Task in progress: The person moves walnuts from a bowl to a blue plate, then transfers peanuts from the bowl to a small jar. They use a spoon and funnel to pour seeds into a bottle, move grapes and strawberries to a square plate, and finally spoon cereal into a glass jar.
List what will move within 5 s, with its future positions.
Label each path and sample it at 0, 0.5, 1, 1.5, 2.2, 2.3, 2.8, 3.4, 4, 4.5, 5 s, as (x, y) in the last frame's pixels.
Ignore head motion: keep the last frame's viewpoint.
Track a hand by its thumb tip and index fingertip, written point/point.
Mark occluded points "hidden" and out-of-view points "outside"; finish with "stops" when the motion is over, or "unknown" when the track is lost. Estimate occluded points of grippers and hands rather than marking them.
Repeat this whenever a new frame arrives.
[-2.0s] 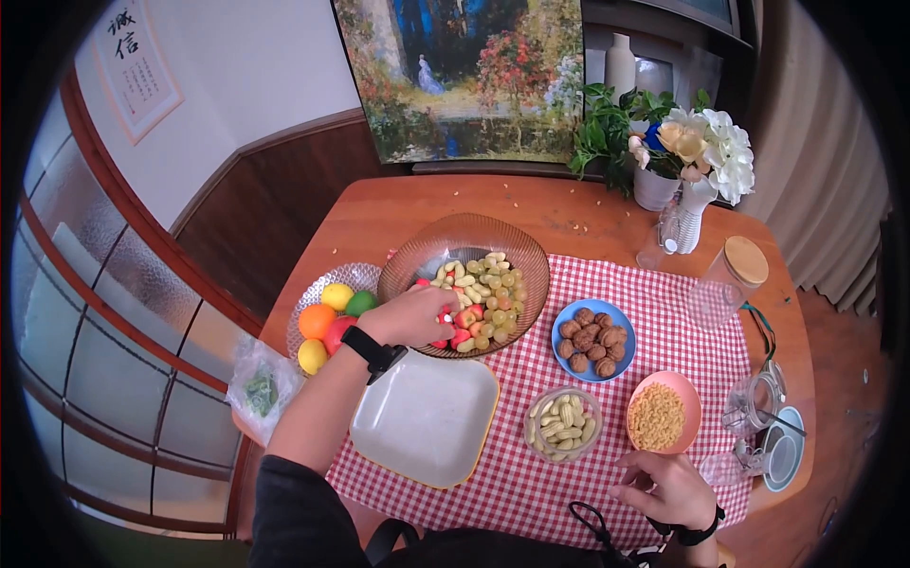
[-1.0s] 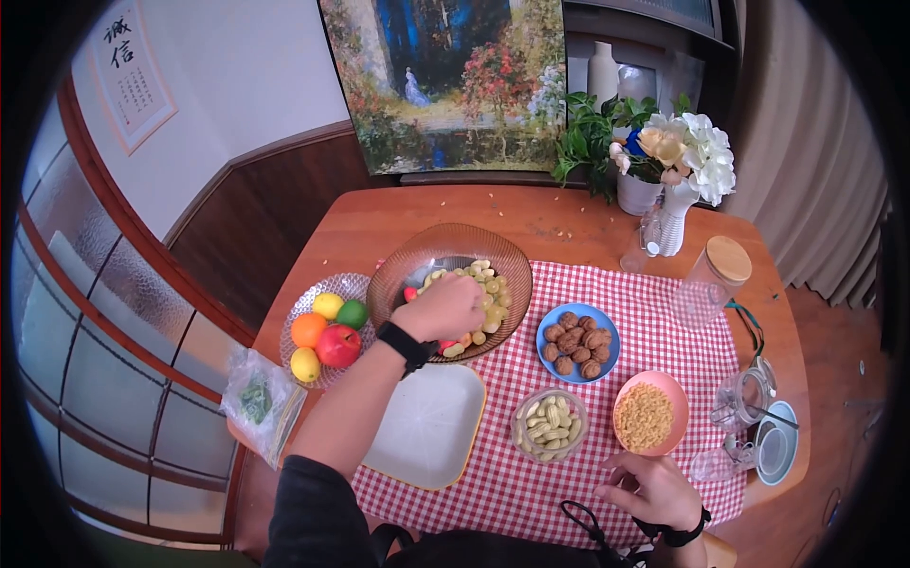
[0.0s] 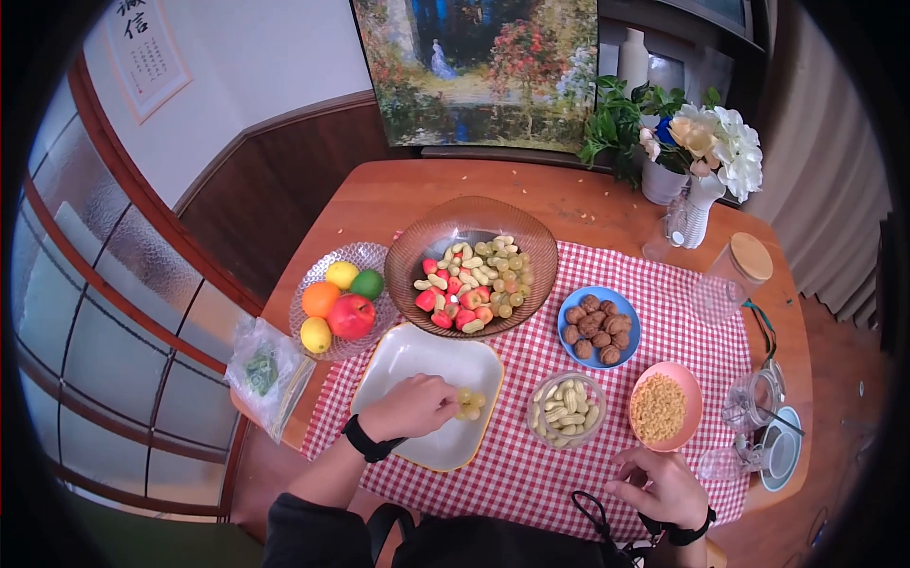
handful of five strawberries: (446, 311) (446, 311) (446, 311) (446, 311) (454, 315) (455, 315) (458, 317) (425, 290) (432, 386) (436, 381) (428, 387)
left hand: (452, 408)/(449, 407) (444, 314)/(452, 292) (451, 309)/(458, 297) (458, 334)/(479, 303) (461, 335)/(464, 316) (460, 334)/(466, 316) (462, 336)/(464, 313) (436, 314)/(447, 293) (436, 406)/(439, 387) (427, 399)/(433, 361) (441, 300)/(448, 285)

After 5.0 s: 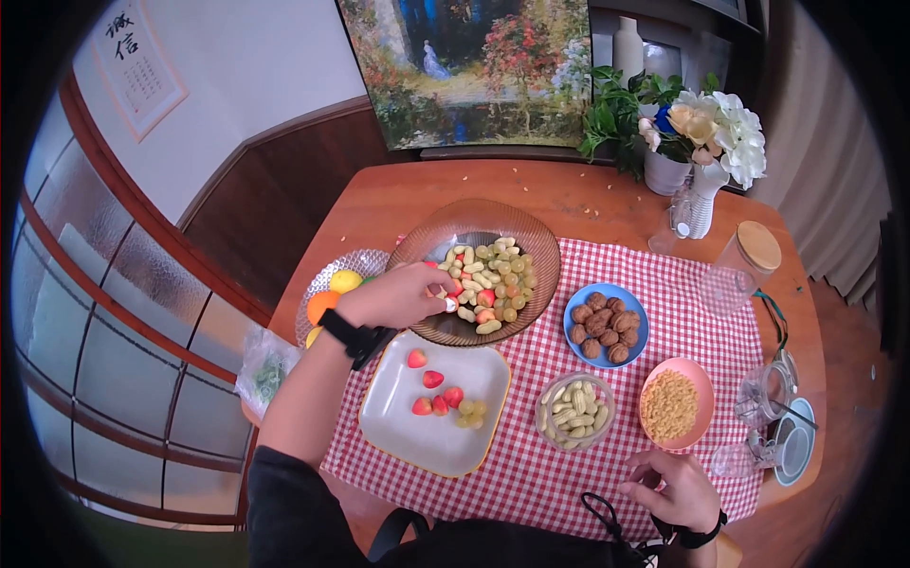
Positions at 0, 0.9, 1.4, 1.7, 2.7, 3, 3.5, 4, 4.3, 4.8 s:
red strawberry: hidden (428, 308) (399, 372) (400, 373) (409, 376) stops
left hand: (442, 307)/(449, 290) (448, 325)/(422, 322) (408, 391)/(412, 365) (405, 382)/(411, 365) (411, 390)/(400, 369) (420, 379)/(404, 375) (413, 362)/(397, 369) (476, 298)/(462, 296) (516, 303)/(515, 289) (525, 292)/(518, 289)

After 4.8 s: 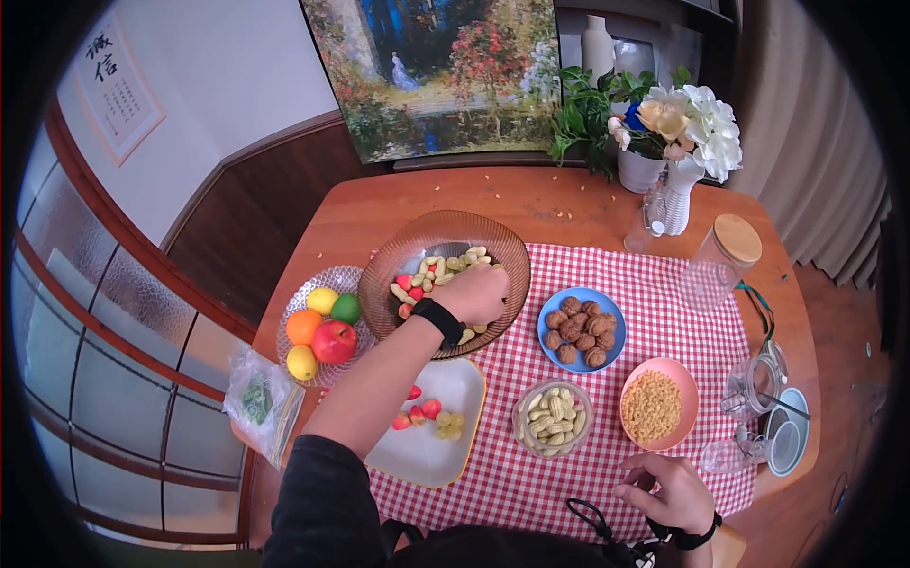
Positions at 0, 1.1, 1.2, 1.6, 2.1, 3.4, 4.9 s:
large green grape bunch: (484, 287) (484, 287) (484, 287) (484, 287) (484, 287) (439, 268) (388, 415)
pair of green grapes: hidden (534, 471) (538, 469) (548, 441) (633, 386) (644, 399) (641, 415)
left hand: (496, 302)/(489, 298) (520, 463)/(525, 457) (522, 463)/(529, 455) (532, 447)/(539, 428) (462, 307)/(455, 299) (418, 229)/(432, 228) (361, 405)/(362, 400)
right hand: (619, 492)/(630, 471) (553, 495)/(560, 439) (543, 498)/(551, 443) (563, 456)/(563, 434) (645, 396)/(638, 384) (664, 399)/(652, 392) (670, 407)/(648, 413)

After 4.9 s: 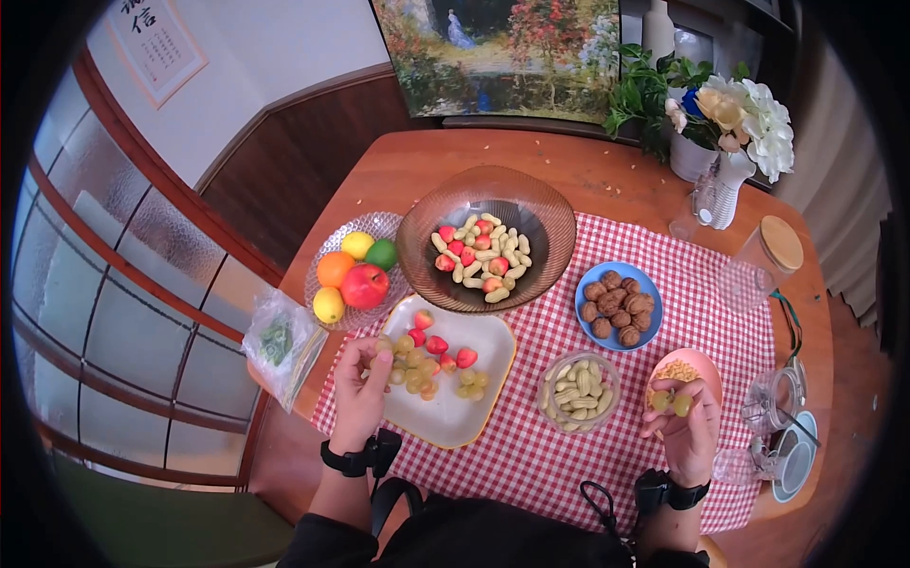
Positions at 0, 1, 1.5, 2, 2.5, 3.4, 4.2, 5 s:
large green grape bunch: (411, 366) (436, 373) (424, 372) stops
left hand: (385, 352)/(386, 347) (425, 383)/(415, 368) (445, 281)/(439, 265) (445, 274)/(454, 257) (452, 281)/(457, 265) (492, 300)/(491, 279) (511, 284)/(513, 268) (490, 292)/(492, 282)
right hand: (701, 398)/(677, 401) (701, 398)/(678, 398) (676, 413)/(675, 392) (691, 396)/(669, 395) stops

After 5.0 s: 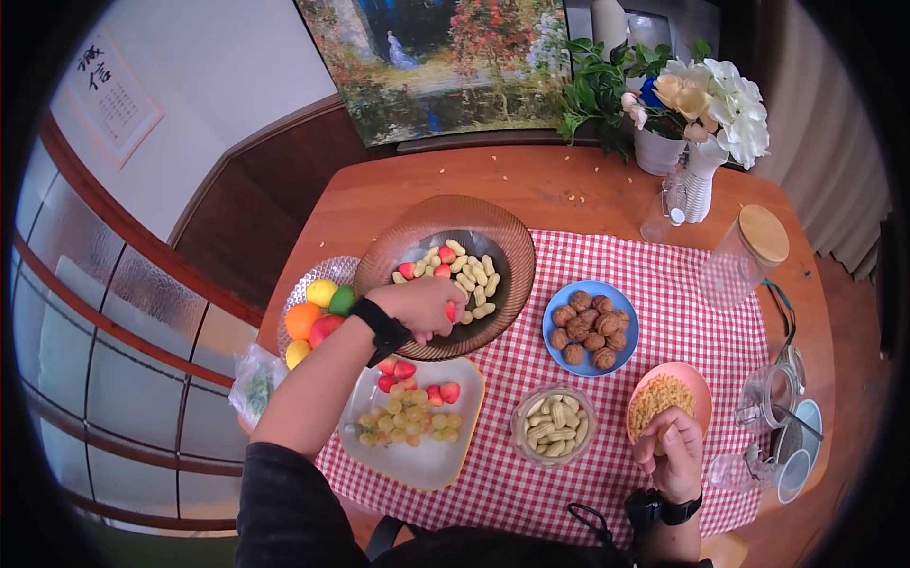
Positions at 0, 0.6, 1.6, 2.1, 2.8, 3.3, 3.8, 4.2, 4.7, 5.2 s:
pair of green grapes: (661, 436) (654, 442) (650, 437) (647, 436) (646, 435) (639, 440) (643, 436) (645, 426) (651, 438) (645, 435)
handful of strawberries: (451, 311) (371, 371) (380, 389) stops
handful of strawberries: hidden (425, 285) (425, 285) (451, 293) (407, 302) (369, 374) (425, 376) stops
pair of strawberries: (445, 261) (445, 261) (445, 261) (445, 261) (445, 261) (445, 261) (445, 261) (445, 261) (458, 264) (427, 322)
left hand: (449, 335)/(451, 324) (378, 392)/(379, 377) (418, 296)/(429, 276) (447, 312)/(448, 292) (415, 314)/(427, 293) (372, 398)/(373, 370) (363, 396)/(357, 373) (384, 329)/(378, 309) (462, 279)/(462, 258) (458, 287)/(455, 267)
right hand: (671, 427)/(648, 433) (665, 433)/(647, 433) (643, 443)/(630, 430) (638, 444)/(626, 430) (635, 444)/(625, 429) (627, 450)/(619, 434) (637, 442)/(627, 426) (647, 428)/(635, 409) (647, 446)/(646, 438) (642, 444)/(637, 431)

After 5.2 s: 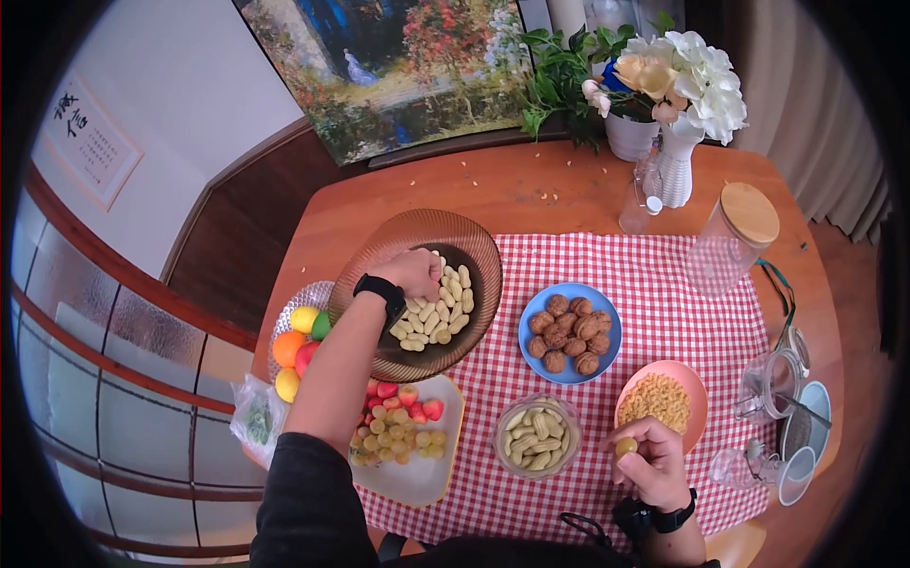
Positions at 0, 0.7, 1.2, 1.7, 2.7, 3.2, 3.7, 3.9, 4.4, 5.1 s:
pair of green grapes: (626, 447) (619, 452) (617, 452) (635, 450) (635, 448) (639, 446) (635, 446) (636, 441) (589, 482) (457, 525)
pair of strawberries: (401, 342) (356, 447) (386, 475) (409, 469) stops
single green grape: hidden hidden hidden hidden hidden hidden (413, 326) (360, 379) (343, 468) hidden
left hand: (431, 302)/(427, 282) (363, 467)/(358, 444) (395, 493)/(385, 472) (395, 493)/(384, 461) (444, 359)/(451, 339) (447, 358)/(449, 339) (424, 349)/(418, 333) (380, 392)/(376, 380) (369, 482)/(350, 456) (462, 536)/(452, 508)
right hand: (622, 457)/(618, 442) (622, 453)/(616, 454) (618, 453)/(615, 454) (650, 438)/(623, 442) (640, 446)/(626, 438) (646, 442)/(628, 433) (642, 441)/(626, 431) (641, 442)/(630, 424) (590, 494)/(583, 467) (465, 552)/(458, 523)

